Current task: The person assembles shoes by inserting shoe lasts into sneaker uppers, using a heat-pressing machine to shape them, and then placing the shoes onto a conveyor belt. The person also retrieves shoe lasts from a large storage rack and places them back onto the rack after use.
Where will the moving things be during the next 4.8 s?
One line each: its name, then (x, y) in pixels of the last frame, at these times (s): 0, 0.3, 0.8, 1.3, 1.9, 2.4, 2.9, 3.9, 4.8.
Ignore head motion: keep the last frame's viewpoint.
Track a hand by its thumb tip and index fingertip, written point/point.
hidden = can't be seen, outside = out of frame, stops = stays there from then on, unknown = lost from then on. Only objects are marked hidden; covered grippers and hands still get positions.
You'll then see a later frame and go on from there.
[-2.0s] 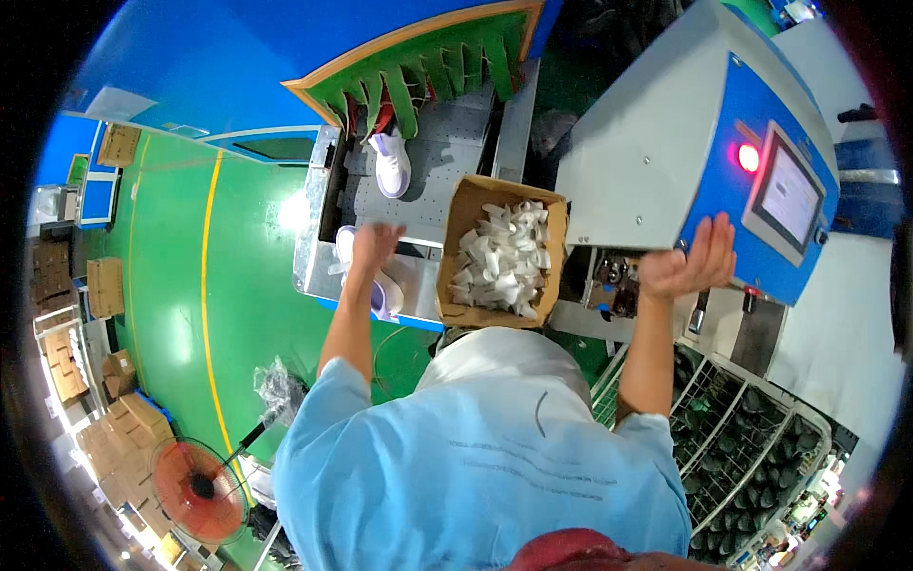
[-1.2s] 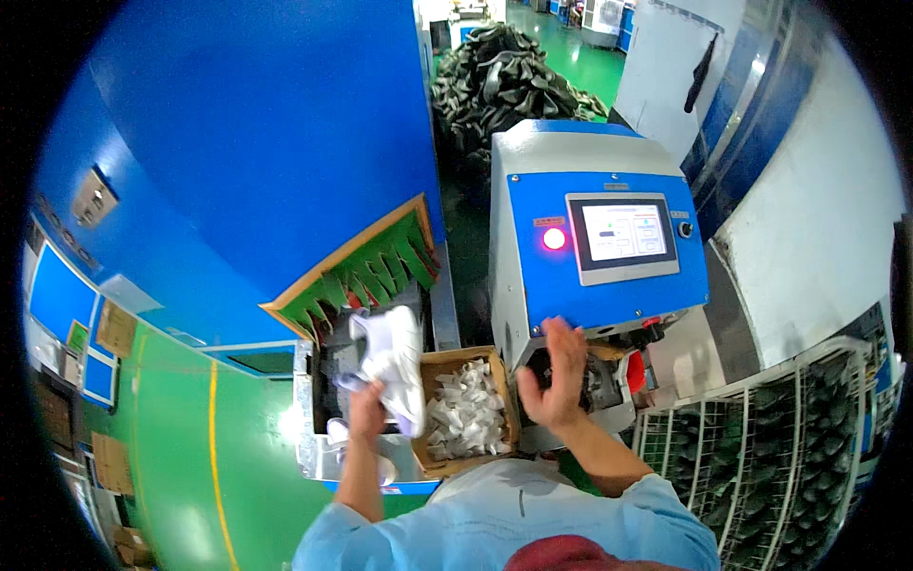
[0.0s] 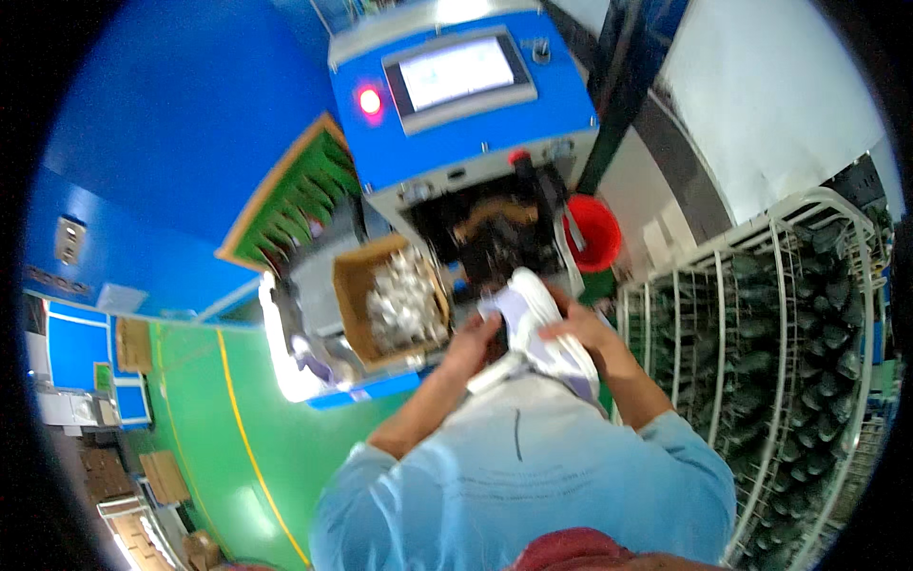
white and lavender sneaker: (321, 363) (321, 363) (321, 363) (321, 363) (321, 363) (321, 363) (321, 363) (321, 363) (356, 528)
white and lavender sneaker: (539, 337) (552, 321) (512, 266) (506, 256) (517, 350) (467, 349) (565, 379) (354, 342) (372, 511)
dark green shoe last: (495, 340) hidden hidden hidden (521, 278) (503, 297) (721, 497) hidden hidden
white paper strip: (492, 374) (505, 338) (505, 295) hidden hidden hidden hidden hidden hidden
left hand: (497, 316)/(498, 310) (498, 340)/(505, 331) (507, 294)/(512, 294) (438, 306)/(446, 311) (505, 318)/(528, 352) (452, 326)/(465, 330) (532, 363)/(529, 358) (339, 377)/(346, 365) (388, 529)/(386, 534)
right hand: (540, 337)/(536, 285) (554, 313)/(562, 279) (513, 269)/(518, 218) (512, 261)/(520, 216) (535, 376)/(547, 329) (506, 322)/(528, 295) (711, 490)/(721, 506) (625, 365)/(643, 342) (486, 308)/(475, 280)

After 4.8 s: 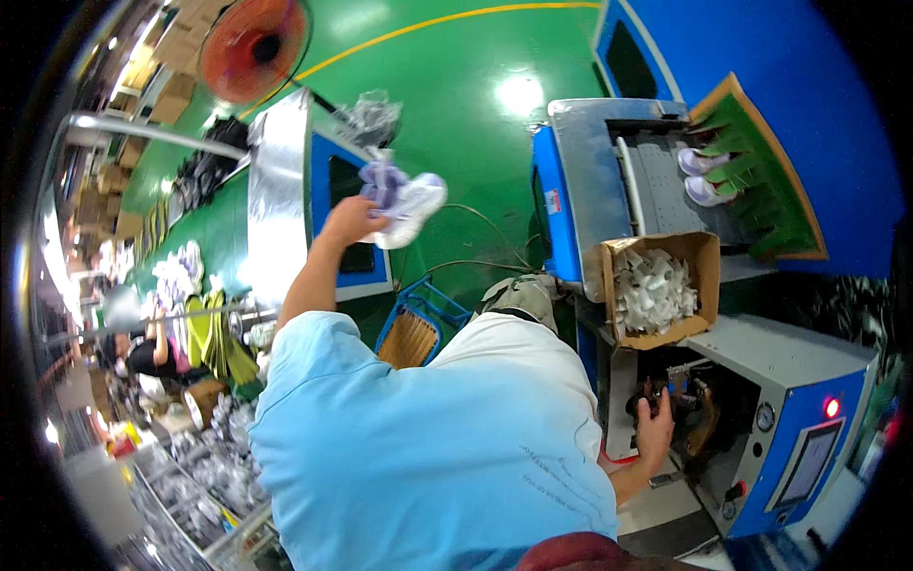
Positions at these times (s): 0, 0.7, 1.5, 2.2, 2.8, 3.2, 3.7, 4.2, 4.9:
white and lavender sneaker: (706, 190) (706, 190) (695, 200) (712, 364) (679, 449) (645, 462) (623, 443) (634, 447) (672, 429)
dark green shoe last: hidden hidden hidden (712, 325) (690, 397) (675, 433) hidden hidden hidden
left hand: (383, 224)/(372, 215) (571, 204)/(568, 192) (692, 200)/(694, 182) (692, 343)/(713, 316) (675, 416)/(680, 397) (666, 380)/(656, 389) (642, 421)/(636, 410) (647, 416)/(660, 402) (659, 355)/(640, 356)
right hand: (645, 401)/(667, 388) (784, 408)/(798, 412) (768, 398)/(788, 413) (687, 375)/(730, 388) (661, 447)/(700, 483) (642, 473)/(667, 443) (622, 461)/(655, 442) (631, 457)/(662, 457) (678, 413)/(704, 434)

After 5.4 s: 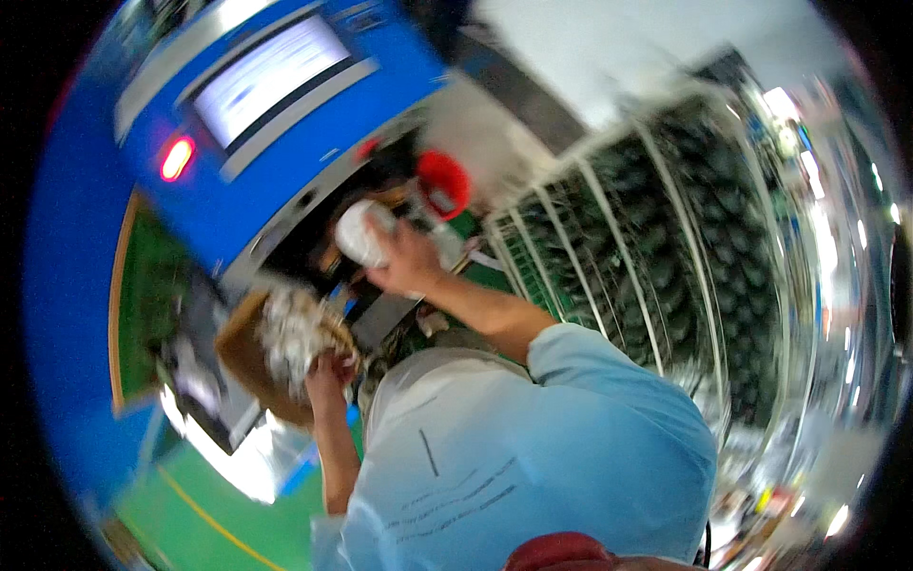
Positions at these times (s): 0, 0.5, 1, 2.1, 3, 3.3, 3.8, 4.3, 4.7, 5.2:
white and lavender sneaker: (368, 236) (437, 349) (396, 356) (485, 328) (255, 454) stops
white and lavender sneaker: (195, 375) (195, 375) (195, 375) (195, 375) (195, 375) (186, 371) (187, 355) (344, 347) (448, 310) (448, 284)
dark green shoe last: hidden (384, 270) (420, 270) hidden hidden hidden hidden hidden hidden hidden
dark green shoe last: hidden hidden hidden hidden hidden hidden (181, 366) (309, 364) (406, 320) hidden
white paper strip: hidden hidden hidden hidden hidden hidden hidden hidden (433, 378) (410, 321)
left hand: (324, 346)/(335, 344) (393, 317)/(424, 324) (344, 343)/(365, 340) (434, 324)/(432, 324) (279, 446)/(283, 454) (207, 381)/(192, 386) (196, 371)/(193, 367) (348, 396)/(319, 358) (393, 362)/(402, 370) (403, 325)/(403, 317)
right hand: (376, 269)/(369, 213) (440, 364)/(426, 310) (456, 315)/(459, 265) (797, 310)/(798, 308) (248, 243)/(228, 198) (227, 251)/(220, 211) (243, 281)/(224, 245) (339, 327)/(320, 324) (452, 302)/(421, 263) (444, 275)/(431, 231)

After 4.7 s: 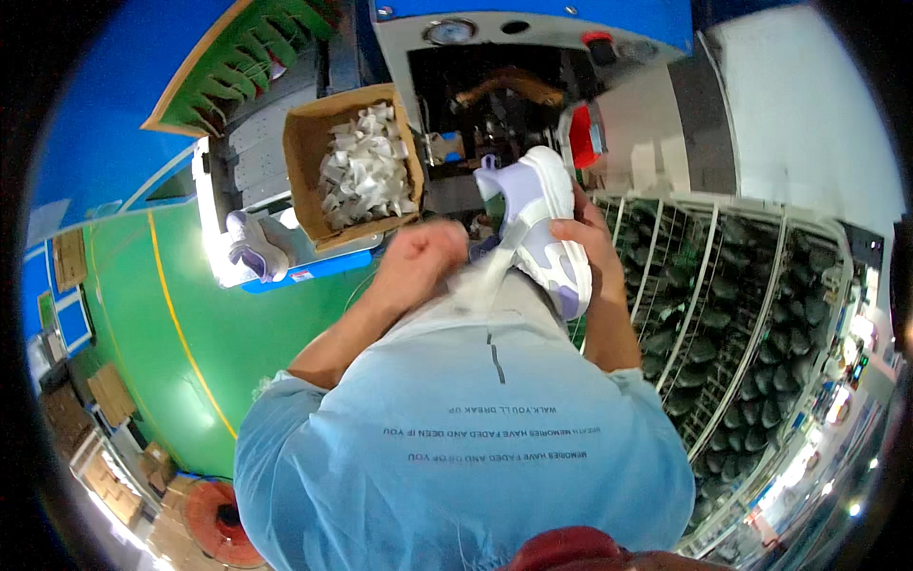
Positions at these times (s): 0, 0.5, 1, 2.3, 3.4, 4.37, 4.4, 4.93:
white and lavender sneaker: (254, 248) (254, 248) (254, 248) (254, 248) (254, 248) (254, 248) (237, 246) (267, 394)
white and lavender sneaker: (542, 228) (552, 208) (526, 150) (490, 259) (552, 268) (261, 230) (261, 237) (281, 377)
dark green shoe last: (495, 208) hidden hidden (526, 163) (767, 456) hidden hidden hidden
white paper strip: (482, 278) (494, 213) (493, 175) hidden hidden hidden hidden hidden
left hand: (459, 235)/(457, 250) (487, 212)/(488, 206) (489, 174)/(498, 178) (496, 239)/(502, 255) (533, 246)/(532, 246) (282, 268)/(279, 266) (283, 270)/(279, 269) (303, 396)/(299, 400)
right hand: (554, 224)/(544, 172) (556, 198)/(567, 155) (512, 146)/(528, 96) (531, 200)/(532, 187) (749, 489)/(762, 478) (799, 334)/(807, 331) (794, 310)/(803, 303) (587, 126)/(586, 102)

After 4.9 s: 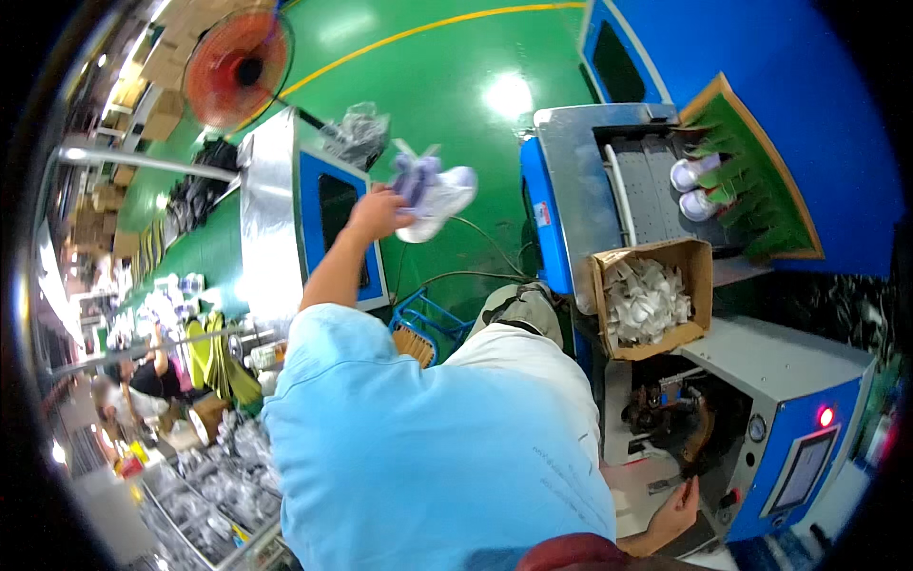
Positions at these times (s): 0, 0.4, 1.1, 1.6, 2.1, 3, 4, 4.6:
white and lavender sneaker: (412, 174) (214, 294) hidden hidden hidden hidden hidden hidden
white and lavender sneaker: (439, 200) (233, 279) hidden hidden hidden hidden hidden hidden
white and lavender sneaker: (702, 204) (702, 204) (692, 199) (683, 206) (641, 196) (590, 209) (589, 197) (589, 197)
white and lavender sneaker: (693, 173) (693, 173) (693, 173) (693, 173) (693, 173) (693, 173) (682, 168) (641, 218)
left hand: (411, 221)/(402, 211) (255, 284)/(254, 294) (682, 206)/(689, 195) (692, 199)/(688, 179) (647, 169)/(652, 157) (576, 181)/(598, 166) (652, 152)/(647, 160) (635, 175)/(628, 202)
right hand: (687, 485)/(698, 479) (706, 440)/(716, 427) (764, 401)/(784, 414) (759, 387)/(779, 421) (764, 402)/(783, 416) (768, 399)/(785, 415) (763, 384)/(779, 424) (765, 396)/(784, 413)

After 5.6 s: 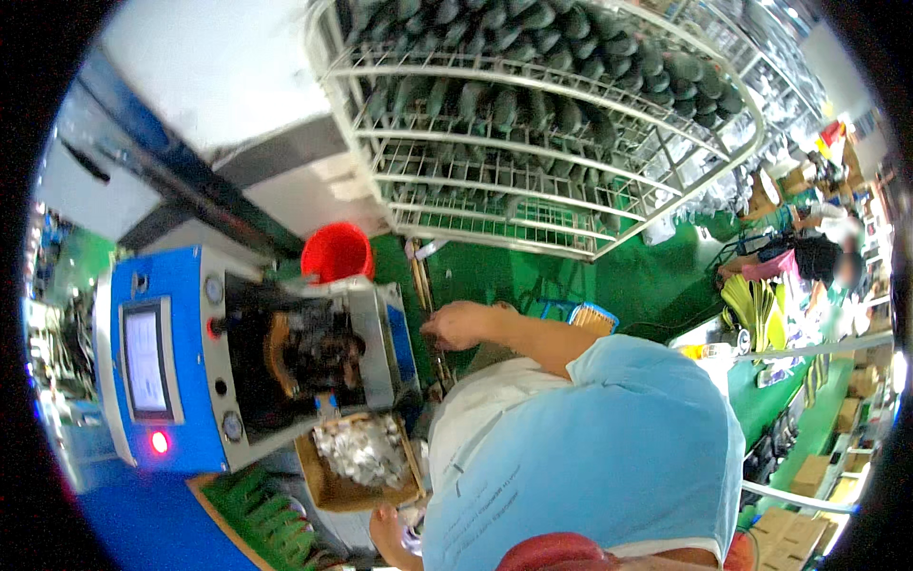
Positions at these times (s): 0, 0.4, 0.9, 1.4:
left hand: (388, 507)/(386, 510) (394, 393)/(390, 399) (474, 209)/(465, 209) (450, 67)/(449, 63)
right hand: (443, 346)/(429, 330) (524, 246)/(515, 233) (651, 187)/(650, 183) (706, 172)/(703, 175)

